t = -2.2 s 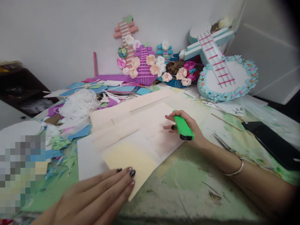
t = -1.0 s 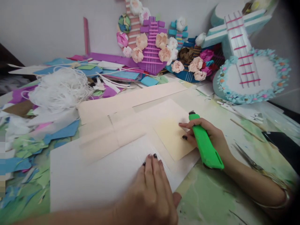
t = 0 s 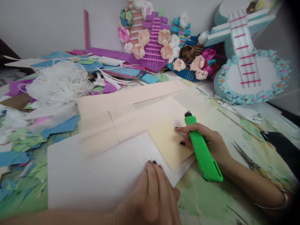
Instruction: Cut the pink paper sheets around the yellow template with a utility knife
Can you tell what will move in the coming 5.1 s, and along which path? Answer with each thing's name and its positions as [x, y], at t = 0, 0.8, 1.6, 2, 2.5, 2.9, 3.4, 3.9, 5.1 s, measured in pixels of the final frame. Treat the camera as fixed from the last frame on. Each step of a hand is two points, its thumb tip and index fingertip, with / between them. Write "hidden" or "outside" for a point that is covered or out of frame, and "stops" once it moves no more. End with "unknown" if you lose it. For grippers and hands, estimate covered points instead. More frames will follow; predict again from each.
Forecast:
yellow paper template: [170, 143] [170, 143] [170, 144] [171, 145] [170, 145] [170, 146] [170, 146] [170, 146] [177, 149]
green utility knife: [202, 148] [201, 147] [203, 150] [203, 152] [203, 152] [201, 151] [200, 152] [200, 153] [226, 135]
left hand: [176, 187]/[165, 173] [176, 183]/[166, 157] [176, 187]/[168, 163] [177, 186]/[169, 162] [176, 186]/[169, 162] [176, 186]/[168, 163] [177, 185]/[168, 162] [177, 184]/[170, 162] [177, 168]/[175, 148]
right hand: [183, 140]/[182, 133] [183, 142]/[182, 134] [185, 146]/[185, 138] [186, 147]/[185, 140] [185, 148]/[183, 139] [185, 148]/[182, 141] [185, 149]/[182, 143] [185, 150]/[181, 143] [209, 123]/[205, 122]

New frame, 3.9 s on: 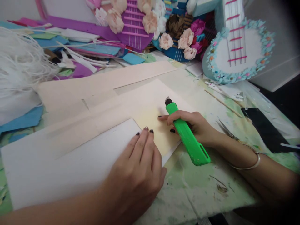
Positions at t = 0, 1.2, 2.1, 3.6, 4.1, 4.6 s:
yellow paper template: [157, 130] [164, 132] [166, 129] [163, 133] stops
green utility knife: [187, 133] [212, 112] [208, 84] [198, 82] [191, 90] [191, 94]
left hand: [164, 165]/[157, 145] [164, 150]/[163, 131] [161, 147]/[163, 130] [162, 150]/[162, 131] [164, 151]/[162, 129] [164, 151]/[162, 120]
right hand: [173, 132]/[168, 126] [195, 100]/[192, 102] [176, 94]/[175, 91] [180, 78]/[170, 96] [161, 97]/[160, 96] [160, 99]/[159, 98]

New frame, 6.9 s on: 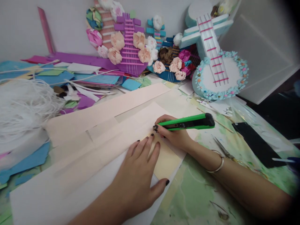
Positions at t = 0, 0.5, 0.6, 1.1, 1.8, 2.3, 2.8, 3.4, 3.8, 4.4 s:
green utility knife: [185, 123] [183, 125] [184, 125] [185, 125] [186, 125] [186, 127] [188, 127] [189, 129] [190, 129] [192, 130]
right hand: [158, 128]/[157, 127] [157, 129]/[156, 129] [158, 129]/[157, 129] [158, 129]/[157, 129] [159, 129]/[158, 130] [159, 130]/[159, 131] [160, 130]/[159, 131] [160, 131]/[159, 132] [161, 131]/[160, 133] [163, 132]/[161, 132]

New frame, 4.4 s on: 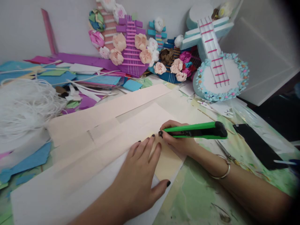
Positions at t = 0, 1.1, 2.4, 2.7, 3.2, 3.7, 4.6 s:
green utility knife: [193, 131] [196, 133] [194, 134] [195, 142] [197, 149] [198, 150] [202, 152]
right hand: [164, 133]/[162, 133] [164, 133]/[163, 133] [163, 134]/[162, 135] [168, 140]/[164, 136] [170, 141]/[166, 137] [170, 143]/[166, 139] [172, 144]/[168, 140]

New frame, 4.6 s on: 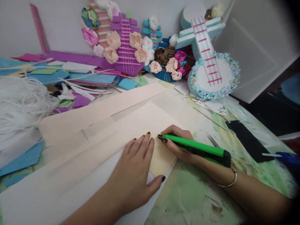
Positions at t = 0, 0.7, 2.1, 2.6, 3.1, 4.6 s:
green utility knife: [195, 148] [197, 147] [199, 148] [200, 148] [201, 144] [201, 147]
left hand: [159, 173]/[156, 141] [159, 172]/[155, 141] [159, 173]/[158, 144] [159, 173]/[158, 143] [159, 174]/[158, 143] [159, 173]/[161, 145]
right hand: [166, 141]/[163, 137] [167, 142]/[165, 139] [169, 143]/[167, 140] [170, 142]/[168, 140] [171, 141]/[169, 138] [172, 145]/[170, 141]

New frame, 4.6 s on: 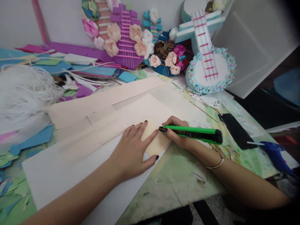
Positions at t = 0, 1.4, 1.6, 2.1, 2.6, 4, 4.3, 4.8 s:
green utility knife: [191, 133] [192, 135] [190, 139] [193, 140] [194, 140] [199, 146] stops
left hand: [154, 154]/[157, 131] [156, 155]/[157, 131] [156, 154]/[157, 131] [157, 154]/[158, 131] [156, 154]/[158, 131] [157, 154]/[161, 133] [157, 153]/[162, 133] [157, 153]/[163, 135]
right hand: [166, 130]/[164, 128] [168, 132]/[165, 129] [167, 134]/[164, 130] [168, 135]/[166, 131] [169, 135]/[166, 132] [171, 139]/[169, 136] stops

